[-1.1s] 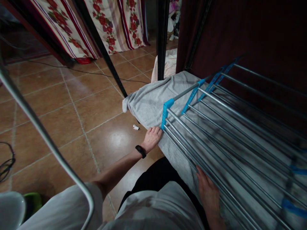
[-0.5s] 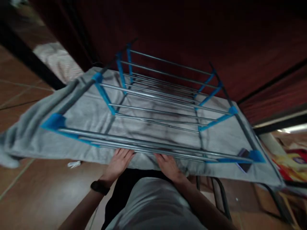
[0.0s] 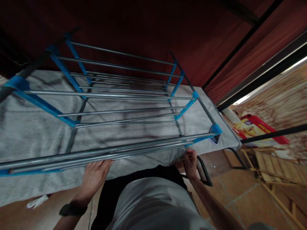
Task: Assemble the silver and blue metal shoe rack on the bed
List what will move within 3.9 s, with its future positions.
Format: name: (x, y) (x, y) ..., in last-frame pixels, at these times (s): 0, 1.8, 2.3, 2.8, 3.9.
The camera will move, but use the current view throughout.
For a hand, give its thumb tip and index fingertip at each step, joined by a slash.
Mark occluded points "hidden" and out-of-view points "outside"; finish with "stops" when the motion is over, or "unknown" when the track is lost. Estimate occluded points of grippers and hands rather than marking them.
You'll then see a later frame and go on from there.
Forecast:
silver and blue shoe rack: (132, 110) (132, 110) (132, 110) (129, 108) (131, 103)
left hand: (111, 164)/(112, 161) (101, 169)/(104, 163) (24, 187)/(30, 182) unknown

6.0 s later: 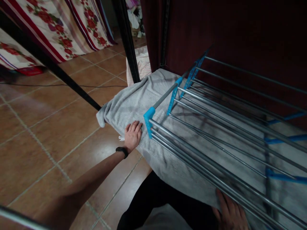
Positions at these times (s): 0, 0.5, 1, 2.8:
left hand: (141, 131)/(143, 125) (142, 132)/(143, 126) (141, 131)/(142, 125) (164, 116)/(166, 110)

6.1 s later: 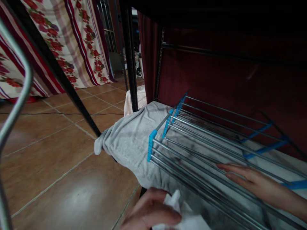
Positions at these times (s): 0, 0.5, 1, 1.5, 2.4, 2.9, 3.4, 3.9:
crumpled white tissue: hidden hidden hidden (183, 171) (172, 180) (169, 178) (128, 181) (109, 187)
right hand: (226, 175)/(216, 166) (222, 175)/(213, 169) (217, 180)/(208, 170) outside/(189, 218) (181, 193)/(175, 181) (175, 198)/(166, 183) outside/(176, 224) outside/(185, 225)

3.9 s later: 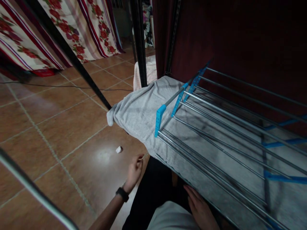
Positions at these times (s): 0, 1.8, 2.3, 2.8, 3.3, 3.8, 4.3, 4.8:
silver metal rod: (206, 198) (205, 169) (210, 167) (217, 169) (235, 167) (228, 162) (230, 162) (233, 164)
right hand: (190, 200)/(184, 188) (247, 193)/(239, 187) (254, 194)/(245, 186) (266, 197)/(253, 185) (269, 199)/(258, 179) (264, 196)/(254, 176) stops

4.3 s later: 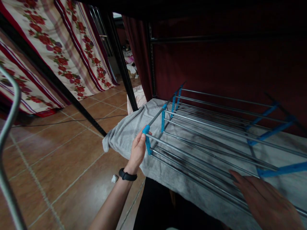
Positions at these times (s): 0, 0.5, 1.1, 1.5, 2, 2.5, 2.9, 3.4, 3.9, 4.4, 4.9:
left hand: (144, 134)/(149, 131) (145, 135)/(147, 128) (146, 135)/(150, 131) (144, 135)/(146, 128) (154, 169)/(158, 164) (174, 166)/(184, 163) (174, 163)/(183, 162) (174, 163)/(182, 161) (183, 168)/(187, 164) stops
right hand: (243, 193)/(231, 175) (242, 191)/(231, 174) (238, 186)/(229, 171) (237, 190)/(231, 175) (221, 215)/(209, 201) (223, 208)/(215, 196) (229, 203)/(224, 196) (264, 202)/(262, 202) (267, 205)/(262, 204) (280, 222)/(272, 223) outside/(293, 221)

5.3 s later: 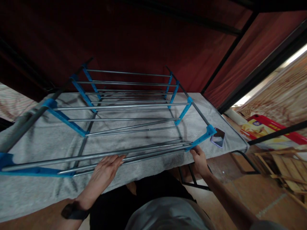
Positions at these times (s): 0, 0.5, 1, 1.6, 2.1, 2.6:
left hand: (120, 164)/(125, 158) (118, 173)/(122, 162) (102, 178)/(110, 166) (101, 176)/(106, 168) (72, 178)/(69, 172) (80, 175)/(77, 169)
right hand: (190, 150)/(188, 145) (189, 158)/(191, 155) (159, 167)/(153, 161) (153, 162)/(152, 159) (151, 162)/(151, 160) (151, 160)/(149, 159)

